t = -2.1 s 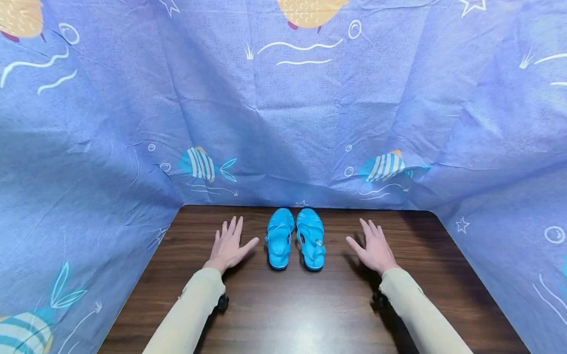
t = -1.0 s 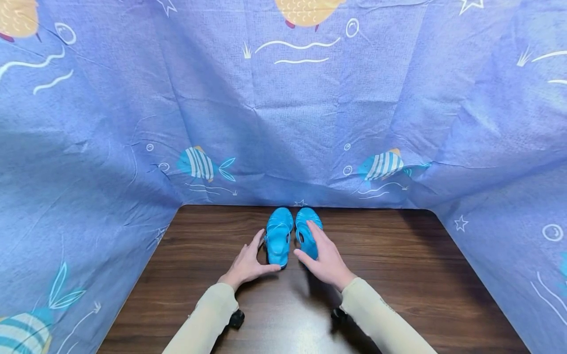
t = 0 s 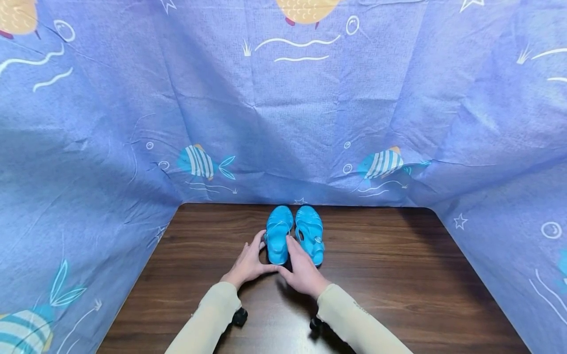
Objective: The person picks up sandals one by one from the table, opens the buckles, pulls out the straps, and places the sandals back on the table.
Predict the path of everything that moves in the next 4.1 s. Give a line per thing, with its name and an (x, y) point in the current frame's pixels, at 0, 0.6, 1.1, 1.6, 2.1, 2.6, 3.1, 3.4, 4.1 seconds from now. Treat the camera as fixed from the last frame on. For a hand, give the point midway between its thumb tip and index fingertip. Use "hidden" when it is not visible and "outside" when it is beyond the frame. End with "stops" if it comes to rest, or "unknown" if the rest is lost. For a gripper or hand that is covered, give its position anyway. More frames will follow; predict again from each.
blue sandal: (278, 235) (279, 235) (279, 236) (278, 241) (277, 244) stops
right hand: (281, 252) (282, 252) (281, 252) (280, 258) (280, 262) (280, 264) (281, 265) (283, 262) (273, 247)

